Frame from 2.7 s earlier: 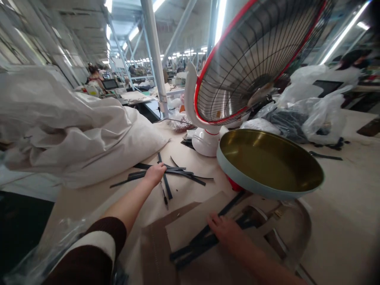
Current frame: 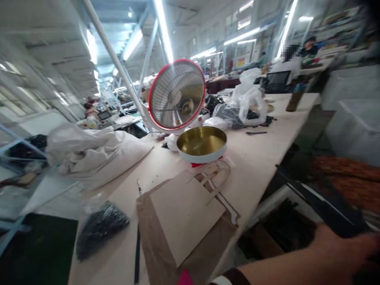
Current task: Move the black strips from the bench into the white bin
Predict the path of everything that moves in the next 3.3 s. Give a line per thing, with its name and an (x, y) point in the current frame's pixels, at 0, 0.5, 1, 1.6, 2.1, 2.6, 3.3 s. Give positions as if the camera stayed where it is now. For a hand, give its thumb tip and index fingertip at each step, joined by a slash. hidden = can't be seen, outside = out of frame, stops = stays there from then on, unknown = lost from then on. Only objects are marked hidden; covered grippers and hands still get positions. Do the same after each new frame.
single black strip: (137, 253) (137, 253) (143, 261) hidden hidden (126, 238) hidden
brown fabric stack with beige pattern sheet: (184, 222) (184, 222) (188, 224) (183, 228) (179, 240) (179, 244) (182, 240)

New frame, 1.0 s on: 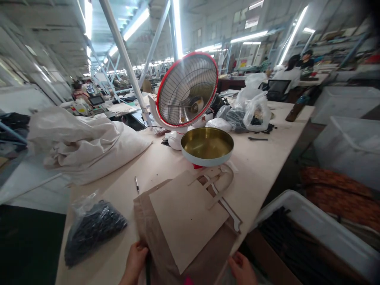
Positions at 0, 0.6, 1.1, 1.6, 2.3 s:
single black strip: (148, 271) hidden hidden (140, 256) hidden
brown fabric stack with beige pattern sheet: (187, 226) (183, 230) (179, 242) (179, 247) (181, 242)
left hand: (146, 247)/(149, 246) (180, 254)/(182, 250) (157, 262)/(159, 268) outside/(157, 283) (182, 276)/(188, 255)
right hand: (233, 254)/(236, 253) (221, 238)/(214, 223) outside/(231, 270) outside (320, 268)/(321, 250)

